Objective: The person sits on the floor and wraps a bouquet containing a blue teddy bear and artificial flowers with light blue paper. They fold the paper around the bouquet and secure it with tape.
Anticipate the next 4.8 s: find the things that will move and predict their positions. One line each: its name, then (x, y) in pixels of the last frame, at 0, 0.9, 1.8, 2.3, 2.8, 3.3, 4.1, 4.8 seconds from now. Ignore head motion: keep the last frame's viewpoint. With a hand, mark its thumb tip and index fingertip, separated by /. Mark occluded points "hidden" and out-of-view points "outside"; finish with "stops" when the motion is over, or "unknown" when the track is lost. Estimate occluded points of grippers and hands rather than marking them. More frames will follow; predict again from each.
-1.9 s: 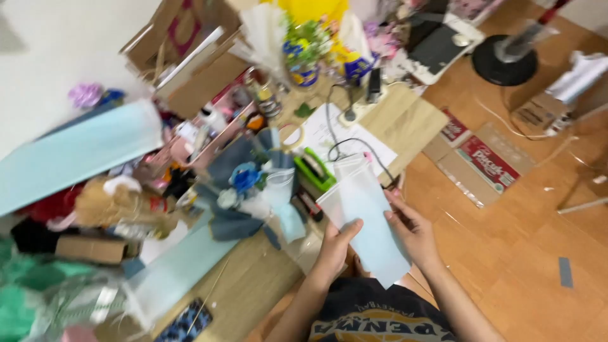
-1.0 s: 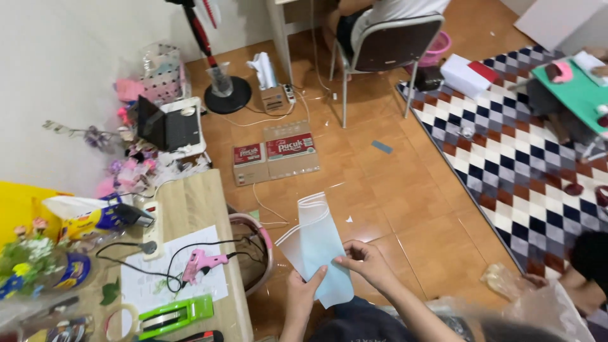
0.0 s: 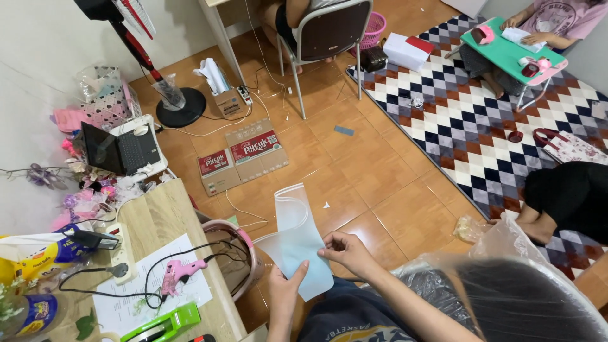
folded light blue wrapping paper sheet: (300, 245) (306, 247) (307, 251) (306, 253) (299, 258) stops
left hand: (307, 261)/(298, 256) (313, 264)/(303, 260) (315, 268)/(304, 267) (312, 269)/(306, 281) (310, 273)/(303, 266) (309, 272)/(298, 266) (313, 270)/(299, 264) (309, 271)/(304, 265)
right hand: (318, 252)/(323, 251) (324, 254)/(328, 253) (325, 258)/(333, 257) (323, 267)/(327, 265) (317, 268)/(324, 266) (316, 265)/(326, 266) (316, 260)/(325, 264) (310, 268)/(322, 266)

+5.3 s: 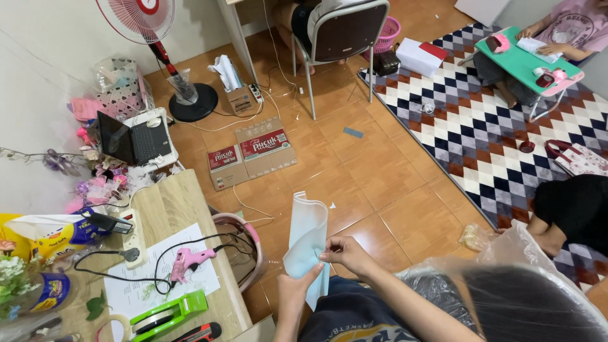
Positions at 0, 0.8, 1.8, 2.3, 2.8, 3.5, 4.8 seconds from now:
folded light blue wrapping paper sheet: (308, 247) (297, 238) (254, 261) (229, 293) outside outside outside
left hand: (322, 265)/(314, 263) (296, 263)/(282, 260) (256, 289)/(244, 284) (248, 312)/(239, 312) outside outside outside
right hand: (318, 257)/(328, 257) (324, 241)/(315, 218) (255, 278)/(262, 286) (237, 295)/(245, 310) (233, 333)/(226, 333) outside outside

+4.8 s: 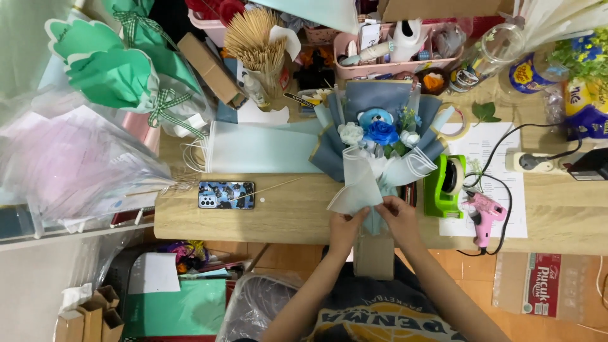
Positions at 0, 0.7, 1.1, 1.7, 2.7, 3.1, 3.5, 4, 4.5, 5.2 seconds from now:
folded light blue wrapping paper sheet: (361, 188) (366, 187) (368, 187) (354, 191) (364, 182) (361, 180) (363, 183) (360, 181) (360, 179) (359, 174)
left hand: (370, 206)/(361, 197) (377, 201)/(368, 193) (374, 200)/(368, 200) (369, 203)/(343, 182) (347, 142)/(341, 125) (371, 197)/(351, 191) (370, 193)/(363, 194) (364, 192)/(351, 194) (364, 195)/(356, 204) (366, 196)/(334, 181)
right hand: (377, 205)/(376, 203) (386, 193)/(385, 193) (381, 202)/(379, 200) (381, 200)/(378, 199) (381, 191)/(381, 189) (375, 190)/(378, 188) (376, 193)/(379, 191) (377, 190)/(383, 194) (380, 188)/(384, 192) (369, 197)/(377, 194)

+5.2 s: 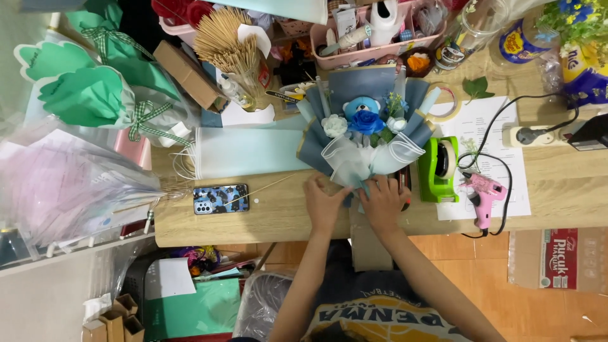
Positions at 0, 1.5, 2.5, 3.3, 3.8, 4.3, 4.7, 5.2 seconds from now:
folded light blue wrapping paper sheet: (348, 166) (350, 169) (350, 164) (347, 163) (354, 173) (378, 207) (391, 193) (409, 214)
left hand: (355, 189)/(323, 176) (353, 154)/(346, 164) (334, 138)/(324, 140) (359, 194)/(343, 187) (353, 184)/(349, 180) (358, 202)/(360, 188) (376, 210)/(378, 194) (360, 202)/(359, 184)
right hand: (360, 188)/(368, 185) (358, 188)/(367, 183) (361, 190)/(369, 183) (363, 186)/(369, 183) (375, 192)/(384, 181) (394, 209)/(391, 199) (364, 234)/(409, 195) (436, 224)/(438, 224)

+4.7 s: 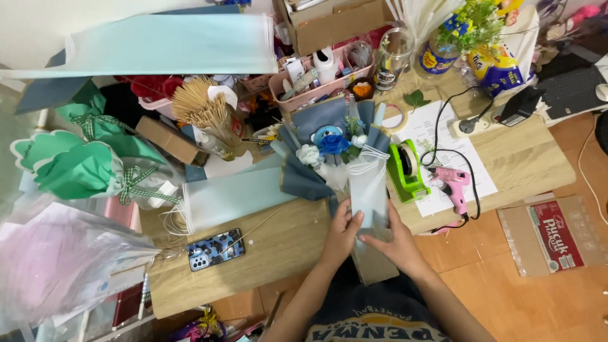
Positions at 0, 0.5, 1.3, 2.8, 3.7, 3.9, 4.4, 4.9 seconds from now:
folded light blue wrapping paper sheet: (369, 195) (389, 209) (367, 213) (352, 197) (344, 203) (332, 223) (328, 225) (342, 220)
left hand: (360, 212)/(359, 200) (344, 209)/(339, 194) (337, 222)/(331, 199) (324, 228)/(304, 202) (312, 221)/(298, 195) (305, 211)/(301, 194) (316, 216)/(299, 191) (343, 228)/(328, 213)
right hand: (355, 237)/(385, 194) (415, 212)/(417, 212) (395, 211)/(405, 217) (363, 222)/(370, 205) (373, 216)/(371, 217) (363, 234)/(348, 228) (372, 269)/(356, 221) (351, 213)/(352, 212)

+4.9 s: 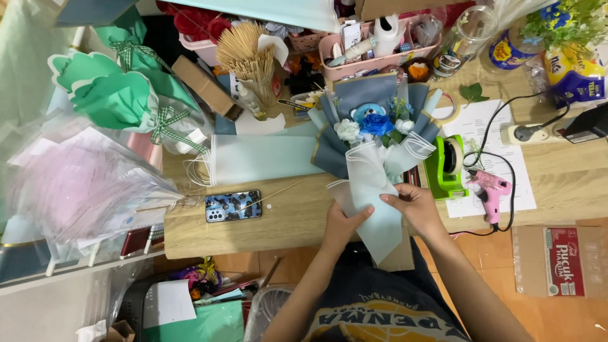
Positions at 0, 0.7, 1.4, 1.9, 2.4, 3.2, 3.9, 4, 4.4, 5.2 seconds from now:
left hand: (374, 210)/(357, 192) (366, 214)/(359, 212) (375, 191)/(360, 187) (381, 200)/(361, 193) (380, 202)/(368, 201) (383, 203)/(369, 207) (377, 200)/(368, 206) (376, 201)/(368, 207) (376, 210)/(367, 218) (358, 213)/(349, 204)
right hand: (383, 197)/(383, 196) (378, 214)/(381, 213) (385, 190)/(388, 190) (384, 193)/(387, 194) (378, 202)/(378, 199) (382, 201)/(385, 198) (377, 200)/(377, 194) (376, 199)/(378, 194) (381, 203)/(382, 197) (382, 207)/(365, 207)

